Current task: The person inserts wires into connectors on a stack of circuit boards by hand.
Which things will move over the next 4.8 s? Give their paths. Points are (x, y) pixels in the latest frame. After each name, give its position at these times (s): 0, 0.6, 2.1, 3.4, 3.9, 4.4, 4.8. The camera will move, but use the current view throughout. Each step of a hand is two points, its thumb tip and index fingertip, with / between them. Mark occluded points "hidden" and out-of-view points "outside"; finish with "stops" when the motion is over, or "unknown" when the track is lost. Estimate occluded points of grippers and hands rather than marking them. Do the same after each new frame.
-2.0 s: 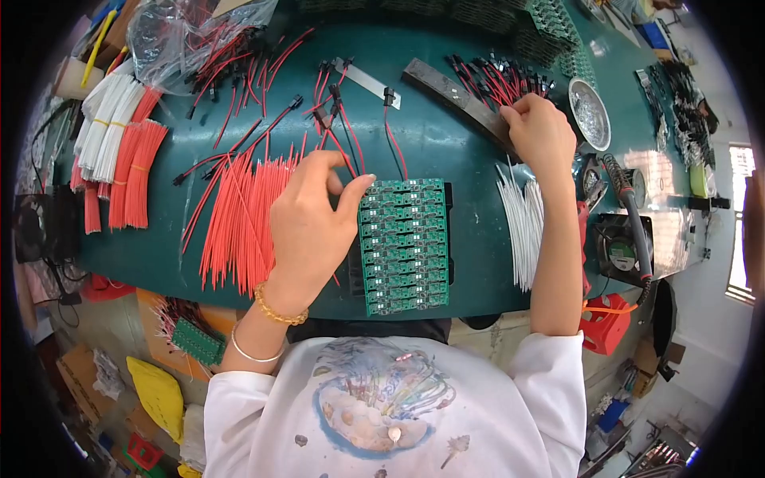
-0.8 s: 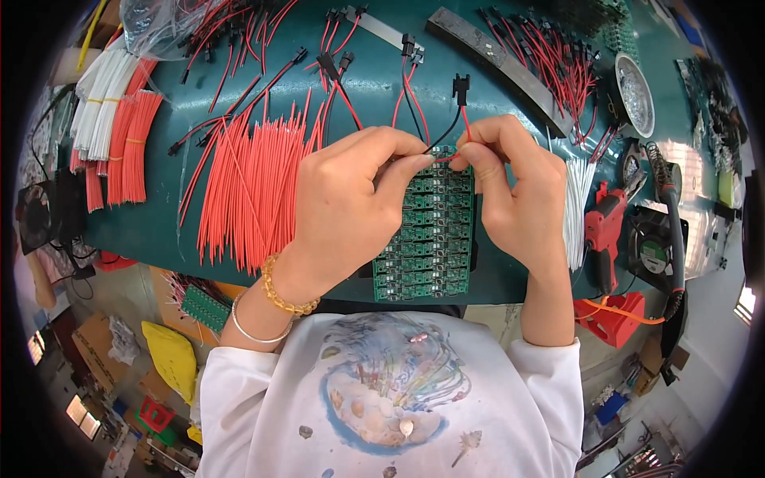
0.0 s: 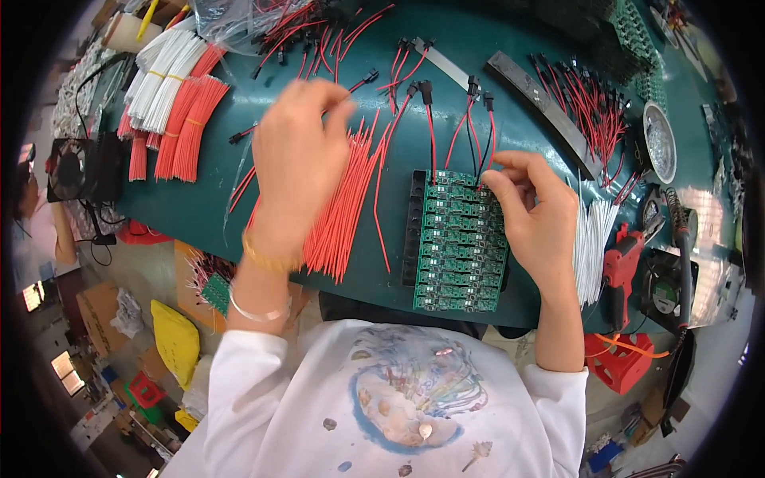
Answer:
red and black connector wire: (349, 91) (343, 31) (426, 123) (436, 118) (436, 124) (431, 124) (429, 126)
left hand: (345, 106)/(338, 98) (337, 45)/(351, 47) (417, 98)/(417, 101) (426, 107)/(423, 104) (424, 108)/(421, 107) stops
right hand: (491, 174)/(500, 163) (484, 157)/(482, 145) (449, 135)/(446, 115) (450, 147)/(457, 147) (449, 150)/(455, 146) (446, 147)/(452, 148) (453, 150)/(458, 152)

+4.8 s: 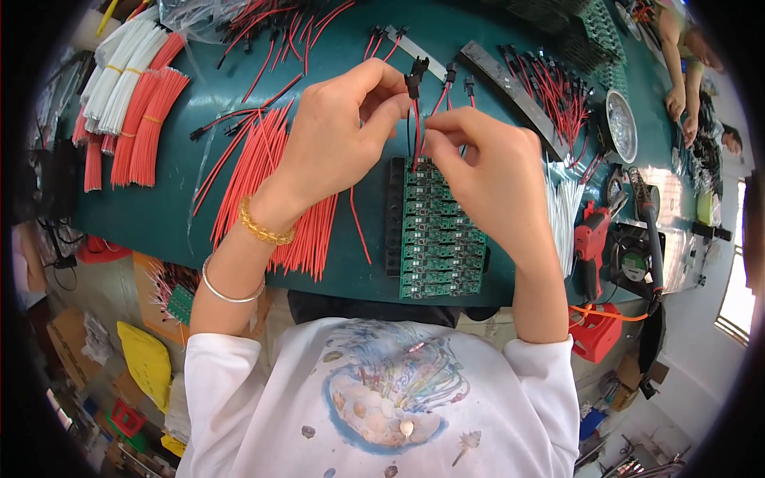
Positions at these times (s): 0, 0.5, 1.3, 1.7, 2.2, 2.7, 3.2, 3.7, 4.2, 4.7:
red and black connector wire: (416, 115) (413, 113) (417, 113) (418, 110) (400, 116) (400, 116) (409, 106) (426, 105) (416, 99) (416, 99)
left hand: (405, 103)/(399, 95) (402, 127)/(397, 125) (406, 141)/(402, 136) (405, 142)/(389, 142) (388, 197)/(370, 201) (389, 186)/(370, 190) (403, 127)/(393, 129) (396, 145)/(385, 143) (393, 212)/(379, 212) (354, 74)/(342, 70)
right hand: (436, 139)/(439, 140) (496, 175)/(500, 165) (484, 174)/(486, 161) (482, 175)/(484, 164) (482, 174)/(484, 163) (482, 175)/(485, 163) (486, 170)/(486, 162) (494, 171)/(496, 168) (479, 211)/(489, 217) (505, 120)/(510, 123)

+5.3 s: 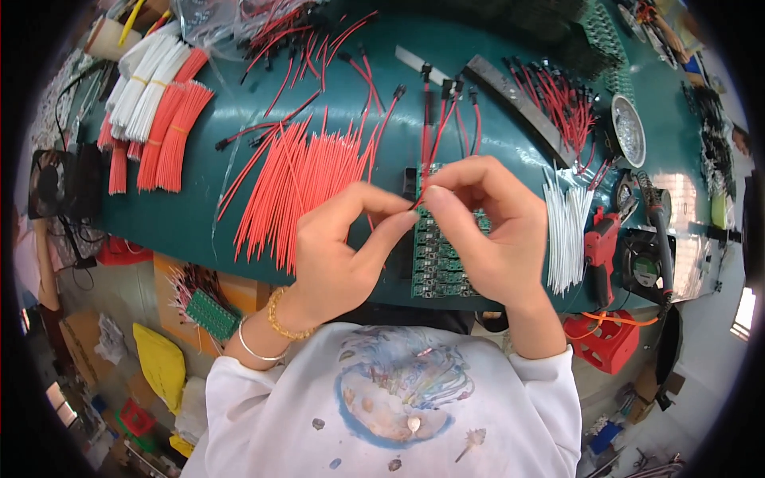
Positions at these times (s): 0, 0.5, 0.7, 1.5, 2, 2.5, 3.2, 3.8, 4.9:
red and black connector wire: (427, 153) (431, 163) (443, 150) (439, 149) (401, 145) (407, 142) stops
red and black connector wire: hidden hidden hidden hidden hidden (554, 158) (538, 205) (510, 271) (481, 181)
left hand: (406, 214)/(399, 205) (419, 215)/(416, 205) (411, 202)/(407, 189) (408, 194)/(404, 182) (411, 190)/(400, 191) (423, 204)/(416, 204) (498, 275)/(494, 266) (460, 263)/(464, 251) (445, 205)/(445, 194)
right hand: (430, 194)/(436, 184) (439, 207)/(447, 199) (449, 189)/(456, 184) (445, 187)/(451, 181) (550, 134)/(553, 137) (577, 172)/(570, 175) (566, 255)/(572, 259) (480, 269)/(486, 250) (474, 204)/(478, 196)

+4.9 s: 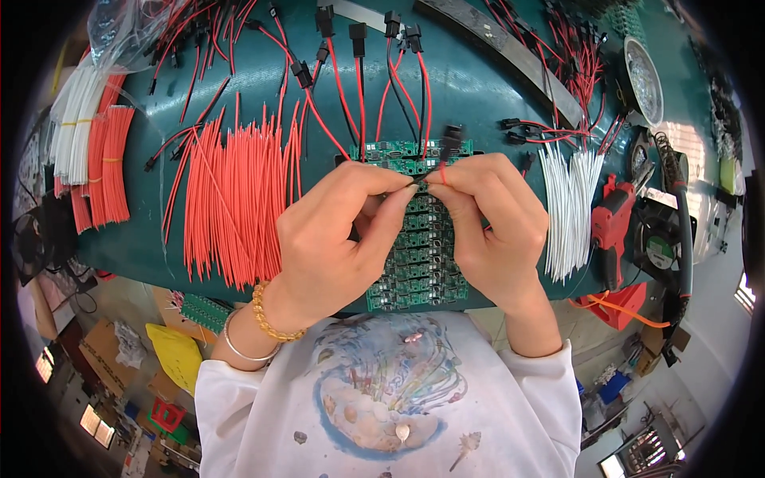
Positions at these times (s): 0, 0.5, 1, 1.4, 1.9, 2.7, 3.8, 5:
red and black connector wire: (442, 161) (430, 114) stops
red and black connector wire: (527, 165) (516, 210) (488, 244) (399, 203) (382, 177) (316, 144) stops
red and black connector wire: hidden hidden hidden hidden hidden (543, 82) (526, 262) (432, 207)
left hand: (400, 193)/(397, 179) (434, 218)/(429, 207) (421, 268)/(428, 254) (361, 234)/(356, 224) (349, 215)/(346, 207) (347, 194)/(338, 202) (474, 280)/(474, 270) (400, 222)/(399, 209)
right hand: (443, 184)/(444, 177) (526, 176)/(534, 182) (439, 261)/(457, 258) (404, 223)/(415, 217) (402, 200)/(406, 194) (554, 106)/(568, 110) (474, 278)/(490, 272) (445, 215)/(447, 202)

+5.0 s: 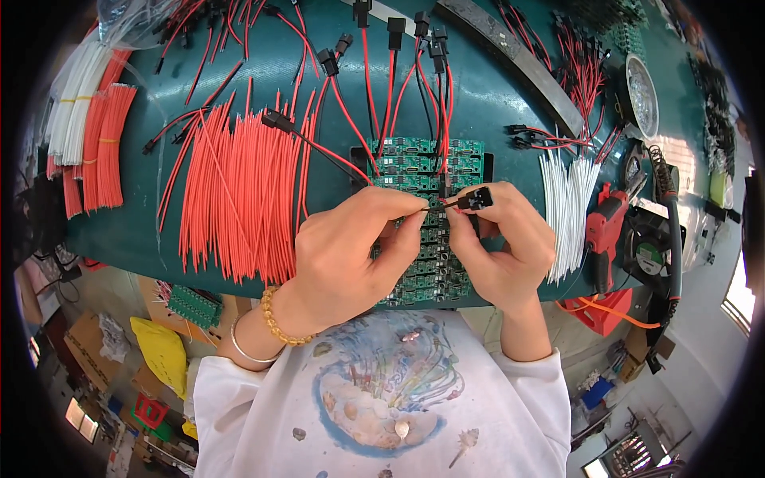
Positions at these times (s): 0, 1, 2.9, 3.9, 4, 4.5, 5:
red and black connector wire: (320, 148) (320, 148) (320, 148) (320, 148) (320, 148) (351, 117) (368, 128)
red and black connector wire: (454, 203) (436, 133) stops
red and black connector wire: hidden hidden (420, 212) (372, 153) (410, 154) stops
left hand: (412, 219)/(413, 206) (425, 194)/(416, 194) (368, 230)/(364, 223) (381, 211)/(371, 212) (374, 206)/(359, 208) (373, 142)/(359, 159) (374, 148)/(356, 163)
right hand: (454, 214)/(459, 201) (466, 194)/(455, 178) (427, 220)/(442, 217) (421, 209)/(416, 199) (432, 207)/(428, 194) (457, 208)/(453, 194) (544, 146)/(548, 138)

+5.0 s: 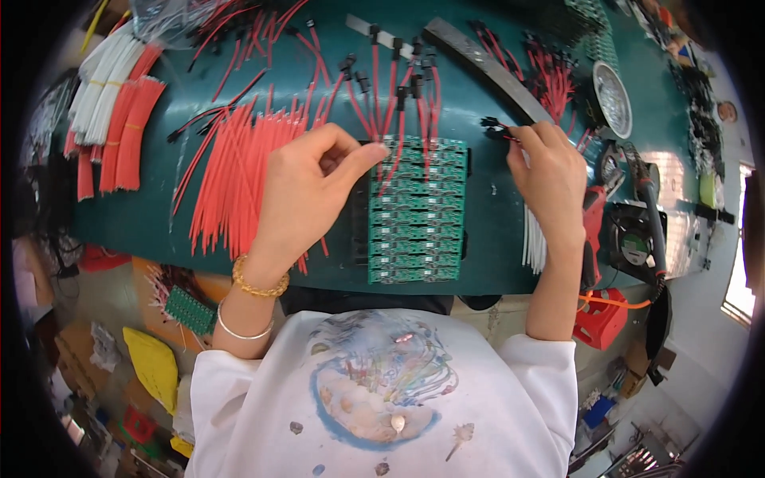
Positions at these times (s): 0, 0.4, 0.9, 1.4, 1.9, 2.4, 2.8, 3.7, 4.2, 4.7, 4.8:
red and black connector wire: (508, 131) (510, 131) (534, 211) (463, 213) (445, 198) (440, 197) (416, 158) (409, 140) stops
left hand: (369, 147)/(353, 161) (335, 155)/(325, 172) (491, 243)/(491, 228) (410, 214)/(417, 207) (401, 208)/(406, 202) (399, 212)/(401, 205) (410, 195)/(398, 201) (301, 200)/(295, 202) (268, 196)/(262, 200) (254, 204)/(240, 188) (254, 202)/(240, 186)
right hand: (518, 146)/(521, 139) (528, 145)/(530, 139) (537, 203)/(538, 197) (453, 215)/(470, 213) (454, 203)/(466, 202) (454, 203)/(465, 201) (511, 164)/(511, 152) (500, 222)/(515, 219) (421, 185)/(438, 187) (528, 213)/(551, 211) (534, 220)/(551, 219)

